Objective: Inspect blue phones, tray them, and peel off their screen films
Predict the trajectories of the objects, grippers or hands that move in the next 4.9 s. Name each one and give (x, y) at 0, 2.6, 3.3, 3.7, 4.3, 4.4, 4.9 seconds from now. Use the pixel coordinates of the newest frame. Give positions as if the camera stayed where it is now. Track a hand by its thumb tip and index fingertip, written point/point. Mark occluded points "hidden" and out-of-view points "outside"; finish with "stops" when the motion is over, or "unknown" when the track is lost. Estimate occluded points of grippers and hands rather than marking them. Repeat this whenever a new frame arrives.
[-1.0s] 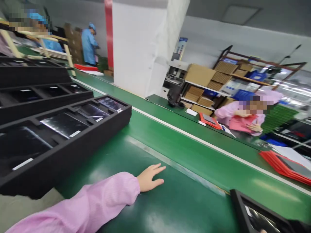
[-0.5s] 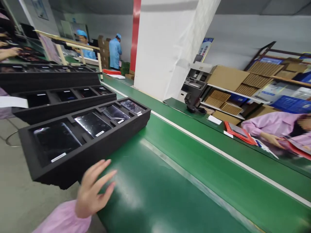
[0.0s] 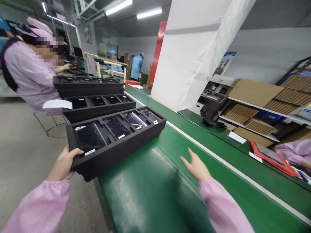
black foam tray: (122, 128) outside (188, 212) stops
clear screen film with red tab: (90, 137) (90, 137) (151, 190) (156, 188) (142, 198) (139, 200) (143, 191)
left hand: (83, 146)/(83, 144) (159, 166)/(161, 160) (157, 161)/(159, 159) (156, 164)/(160, 160) (149, 172)/(158, 157) (146, 175)/(157, 157) (146, 181)/(157, 156)
right hand: (182, 159)/(189, 151) outside/(220, 232) (163, 174)/(162, 175) (173, 187)/(172, 189) (151, 188)/(145, 185) (148, 189)/(141, 189) (153, 183)/(150, 173)

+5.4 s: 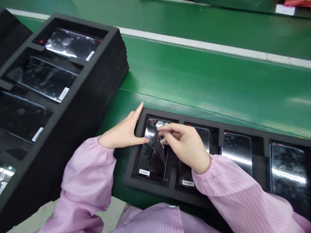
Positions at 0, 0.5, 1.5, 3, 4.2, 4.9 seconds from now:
clear screen film with red tab: (153, 146) (144, 149) (150, 147) stops
clear screen film with red tab: (193, 159) (193, 159) (193, 159) (203, 166) (183, 156) (197, 161)
left hand: (150, 140)/(142, 101) (149, 140)/(143, 102) (141, 136)/(139, 104) (140, 126)/(139, 108) stops
right hand: (164, 132)/(156, 131) (157, 131)/(152, 123) (195, 139)/(195, 128) (218, 138)/(220, 144) (193, 165)/(177, 161) (211, 151)/(179, 150)

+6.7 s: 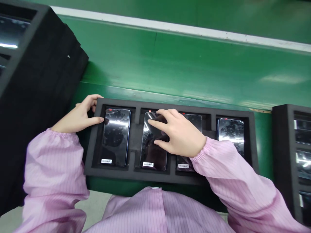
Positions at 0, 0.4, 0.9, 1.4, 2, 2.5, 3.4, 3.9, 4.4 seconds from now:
clear screen film with red tab: (155, 141) (144, 138) stops
clear screen film with red tab: (190, 142) (190, 142) (177, 143) (181, 144) (181, 148) (178, 153) (174, 159) (179, 159) (181, 141)
left hand: (104, 117)/(103, 98) (97, 113)/(97, 95) (96, 112)/(95, 94) (96, 112)/(95, 95) (97, 111)/(94, 96) (96, 111)/(94, 95) (96, 111)/(93, 95) (94, 112)/(93, 94) (91, 112)/(89, 94)
right hand: (155, 141)/(148, 122) (181, 120)/(182, 115) (172, 121)/(174, 113) (196, 120)/(196, 126) (197, 135)/(192, 142) (189, 141)/(183, 147) (172, 162)/(169, 161) (182, 155)/(166, 148) (192, 126)/(179, 127)

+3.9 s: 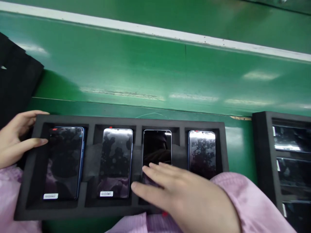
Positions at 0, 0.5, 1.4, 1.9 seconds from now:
clear screen film with red tab: (155, 188) (156, 166) (152, 176) (159, 173)
right hand: (154, 189)/(134, 182) (167, 148)/(150, 152) (158, 171)/(139, 155) (174, 137)/(167, 125)

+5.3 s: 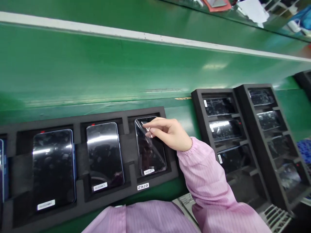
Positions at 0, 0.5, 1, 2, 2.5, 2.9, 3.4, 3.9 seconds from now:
blue phone: (1, 172) (1, 172) (1, 172) (1, 172) (1, 172) outside outside (16, 169)
blue phone: (54, 170) (54, 170) (54, 170) (26, 181) (57, 164) (55, 166) stops
blue phone: (105, 157) (105, 157) (105, 157) (105, 157) (110, 149) (114, 148) (116, 146) (119, 145)
blue phone: (151, 146) (151, 146) (148, 150) (151, 155) (138, 168) stops
right hand: (150, 130)/(143, 128) (151, 135)/(140, 131) (140, 144)/(144, 126) (159, 143)/(164, 121) (94, 158)/(103, 128) (100, 147)/(109, 119) (106, 152)/(123, 118) (159, 110)/(168, 103)

